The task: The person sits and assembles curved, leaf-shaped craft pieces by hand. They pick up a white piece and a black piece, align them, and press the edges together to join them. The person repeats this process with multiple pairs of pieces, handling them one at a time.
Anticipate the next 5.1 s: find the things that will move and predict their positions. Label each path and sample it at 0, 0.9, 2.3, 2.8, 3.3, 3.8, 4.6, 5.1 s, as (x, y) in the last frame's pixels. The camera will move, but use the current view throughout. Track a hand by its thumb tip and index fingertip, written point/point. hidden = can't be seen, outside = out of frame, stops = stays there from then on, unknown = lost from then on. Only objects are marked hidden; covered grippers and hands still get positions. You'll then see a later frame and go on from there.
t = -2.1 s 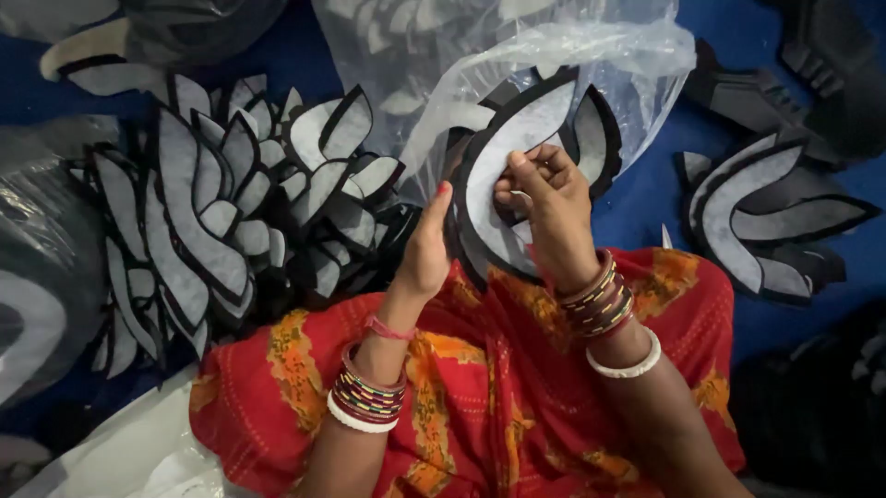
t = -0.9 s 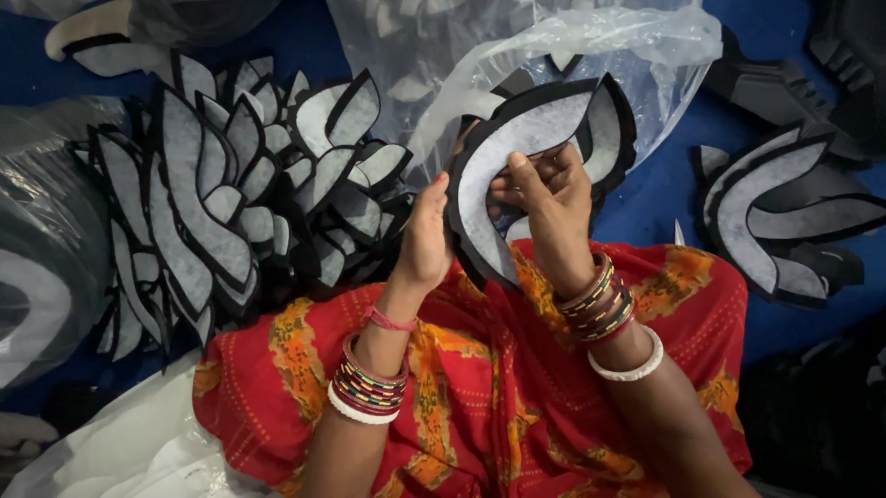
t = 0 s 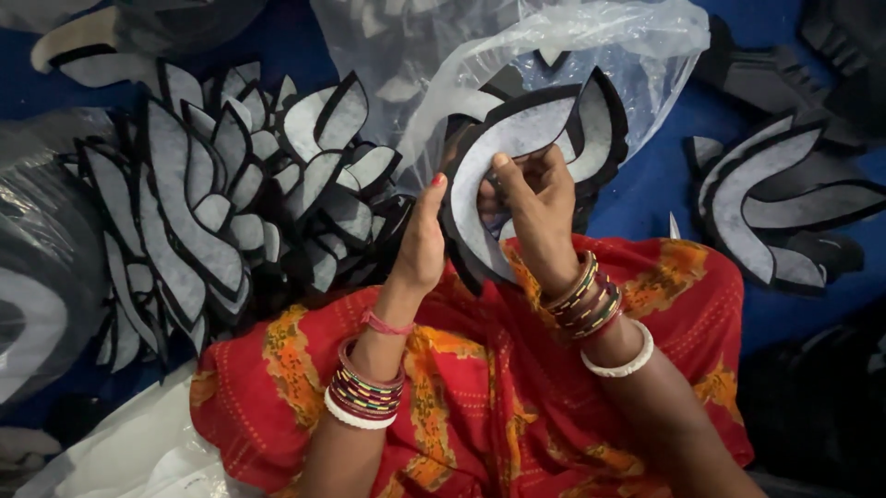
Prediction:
curved grey piece with scalloped black edge: (468, 159) (351, 143) (307, 156) (304, 166) (458, 180) (467, 187) (464, 198) (449, 177)
curved grey piece with black border: (473, 166) (360, 142) (317, 160) (316, 169) (462, 195) (474, 202) (470, 209) (451, 195)
left hand: (436, 202)/(449, 175) (330, 160)/(374, 154) (292, 176)/(326, 160) (288, 182)/(329, 163) (422, 193)/(479, 216) (431, 199)/(492, 198) (441, 194)/(505, 208) (421, 184)/(487, 187)
right hand: (502, 157)/(512, 163) (428, 227)/(425, 193) (454, 248)/(439, 206) (446, 259)/(439, 228) (558, 161)/(548, 124) (554, 161)/(589, 105) (541, 155)/(562, 101) (555, 144)/(541, 148)

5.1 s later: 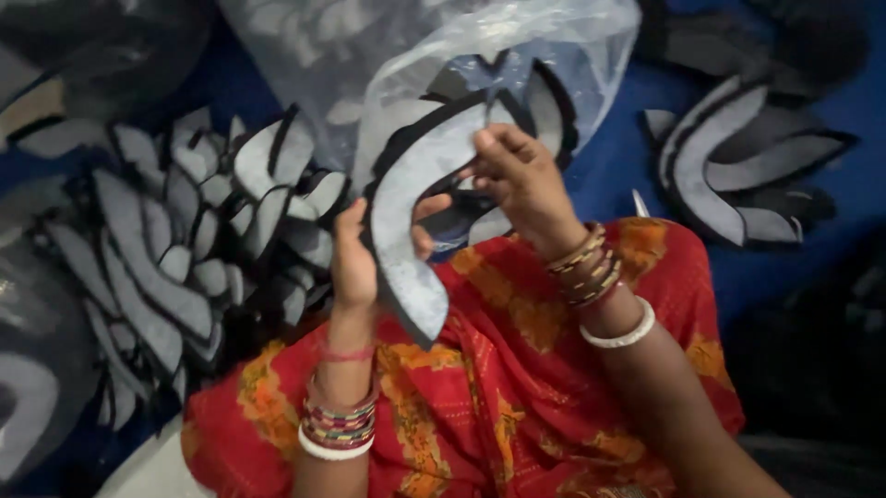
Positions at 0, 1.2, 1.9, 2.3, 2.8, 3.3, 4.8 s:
curved grey piece with scalloped black edge: (388, 187) (389, 193) (394, 189) (395, 197) (375, 194) (313, 187) (360, 116)
curved grey piece with black border: (393, 205) (391, 208) (393, 206) (401, 209) (388, 203) (327, 184) (212, 102)
left hand: (360, 199)/(429, 190) (359, 206)/(419, 183) (363, 205)/(426, 188) (364, 202)/(429, 185) (351, 199)/(411, 175) (288, 203)/(329, 159) (321, 195)/(362, 163)
right hand: (487, 136)/(476, 143) (477, 144)/(466, 140) (477, 143)/(468, 121) (473, 144)/(470, 122) (468, 149)/(465, 126) (401, 270)/(404, 273) (310, 232)/(300, 197)

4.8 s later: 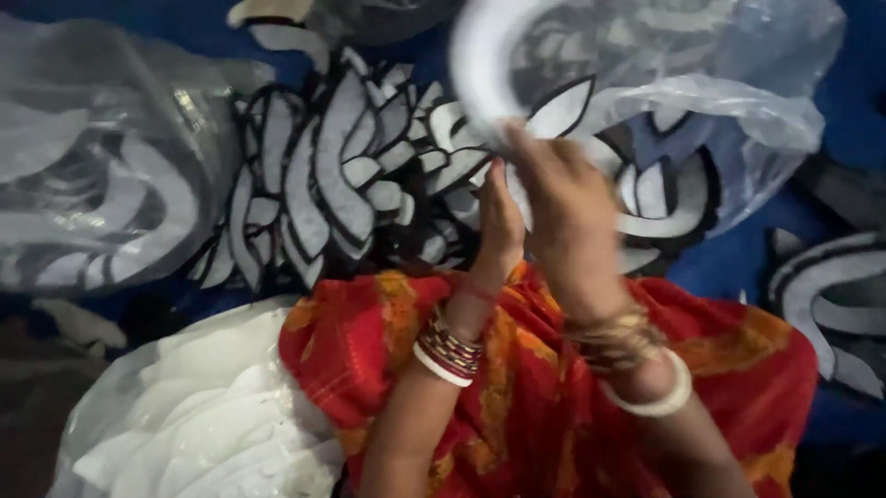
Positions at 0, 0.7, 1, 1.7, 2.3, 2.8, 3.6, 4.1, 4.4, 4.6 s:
curved grey piece with scalloped black edge: (547, 122) (524, 163) (521, 165) (553, 196) (564, 193) (564, 194) (549, 207) (486, 157) (480, 146) (487, 135)
curved grey piece with black border: (478, 58) (281, 160) stops
curved grey piece with black border: (685, 210) (686, 201) (694, 200) (569, 198) (573, 197) (575, 199) (559, 208) (489, 160) (467, 151) (463, 150)
left hand: (482, 168)/(522, 160) (498, 162)/(540, 154) (497, 163)/(540, 152) (522, 207)/(536, 194) (534, 193)/(569, 203) (537, 198)/(583, 218) (524, 202)/(549, 213) (463, 163)/(502, 156) (457, 154)/(487, 147) (463, 151)/(483, 159)
right hand: (519, 180)/(525, 151) (644, 247)/(630, 211) (642, 238)/(636, 215) (611, 189)/(605, 188) (613, 191)/(609, 192) (613, 192)/(610, 193) (604, 193)/(612, 200) (527, 236)/(514, 234) (528, 252)/(532, 228) (525, 263)/(535, 251)

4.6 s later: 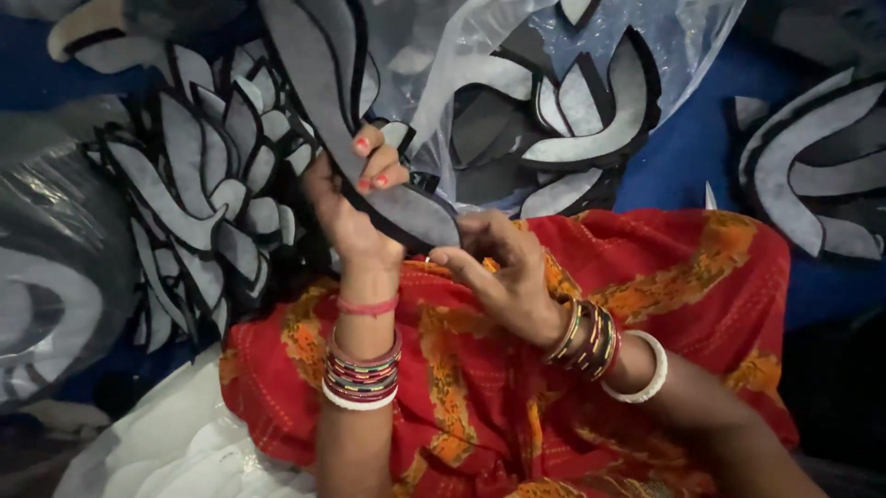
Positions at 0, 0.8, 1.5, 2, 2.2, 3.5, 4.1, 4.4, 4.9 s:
curved grey piece with scalloped black edge: (346, 118) (348, 131) (467, 164) (480, 188) (477, 184) (437, 157) (433, 146) (432, 148) (477, 143)
curved grey piece with black border: (336, 138) (334, 144) (449, 182) (471, 199) (477, 192) (223, 247) stops
curved grey piece with black border: (620, 127) (620, 127) (620, 127) (620, 127) (620, 127) (644, 115) (661, 135) (572, 158) (483, 153)
left hand: (327, 145)/(351, 149) (324, 154)/(345, 158) (425, 179)/(502, 179) (451, 183)/(499, 144) (449, 181)/(502, 157) (407, 152)/(465, 141) (400, 154)/(455, 126) (400, 159)/(452, 129) (429, 164)/(466, 154)
right hand: (443, 253)/(452, 233) (437, 265)/(459, 225) (572, 112)/(564, 112) (572, 113)/(576, 68) (572, 111)/(604, 59) (601, 167)/(583, 143) (588, 177)/(584, 142) (592, 118)/(602, 109) (544, 126)/(555, 115)

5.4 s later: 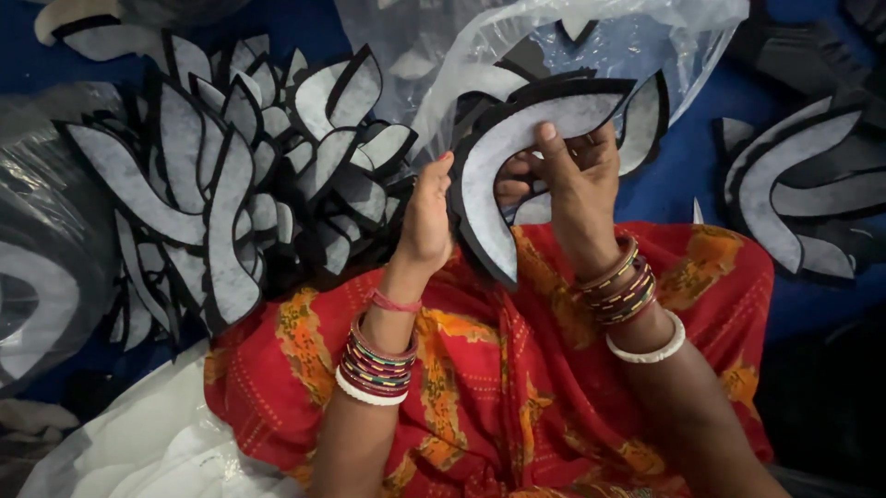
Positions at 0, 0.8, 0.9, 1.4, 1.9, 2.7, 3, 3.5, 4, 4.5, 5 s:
curved grey piece with scalloped black edge: (479, 147) (478, 151) (477, 151) (474, 152) (477, 154) (463, 174) (457, 171) (465, 172) (463, 183) (461, 189) (432, 158)
curved grey piece with black border: (490, 149) (489, 154) (489, 154) (486, 155) (489, 157) (461, 185) (455, 184) (462, 187) (459, 194) (457, 202) (434, 166)
left hand: (437, 175)/(453, 156) (438, 171)/(458, 153) (442, 162)/(474, 156) (435, 170)/(459, 156) (446, 159)/(484, 158) (434, 160)/(504, 169) (429, 159)/(493, 169) (434, 166)/(497, 202) (439, 166)/(486, 122) (438, 166)/(482, 118) (398, 155)/(428, 99)
right hand: (546, 128)/(556, 124) (547, 128)/(556, 121) (546, 127)/(555, 122) (543, 132)/(554, 125) (543, 130)/(555, 122) (569, 124)/(564, 90) (571, 124)/(604, 60) (578, 117)/(602, 61) (560, 125)/(581, 74) (547, 128)/(556, 86) (537, 135)/(555, 94)

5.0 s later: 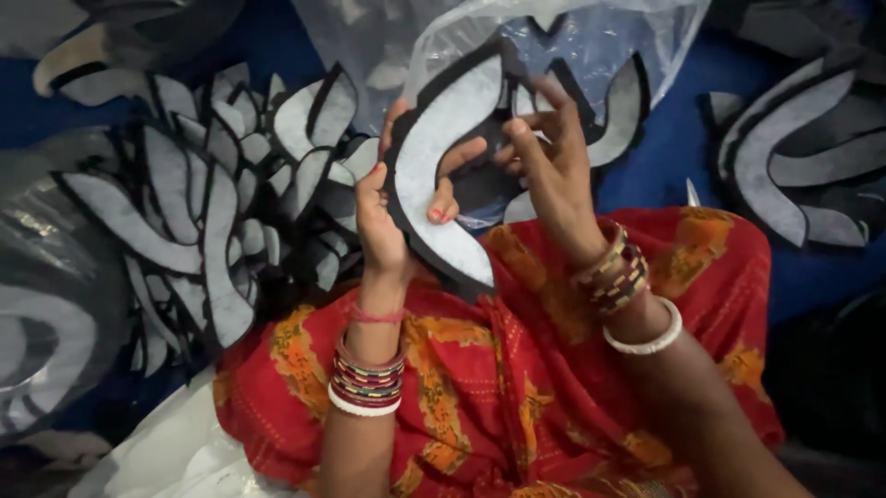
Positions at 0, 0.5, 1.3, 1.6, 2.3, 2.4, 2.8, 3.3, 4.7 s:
curved grey piece with scalloped black edge: (411, 159) (359, 154) (346, 149) (346, 147) (335, 151) (338, 151) (421, 169) (437, 161) (432, 160)
curved grey piece with black border: (417, 166) (374, 154) (352, 154) (351, 153) (343, 155) (346, 154) (433, 169) (452, 172) (193, 273)
left hand: (375, 160)/(402, 99) (322, 162)/(333, 92) (311, 168)/(315, 101) (317, 167)/(317, 104) (305, 170)/(297, 106) (306, 171)/(298, 104) (379, 163)/(406, 103) (407, 167)/(447, 114) (399, 159)/(422, 95)
right hand: (517, 125)/(534, 81) (428, 234)/(429, 242) (432, 278)/(425, 196) (435, 271)/(433, 195) (432, 270)/(444, 192) (435, 270)/(443, 194) (494, 170)/(495, 129) (542, 123)/(562, 112) (586, 164)/(580, 141)

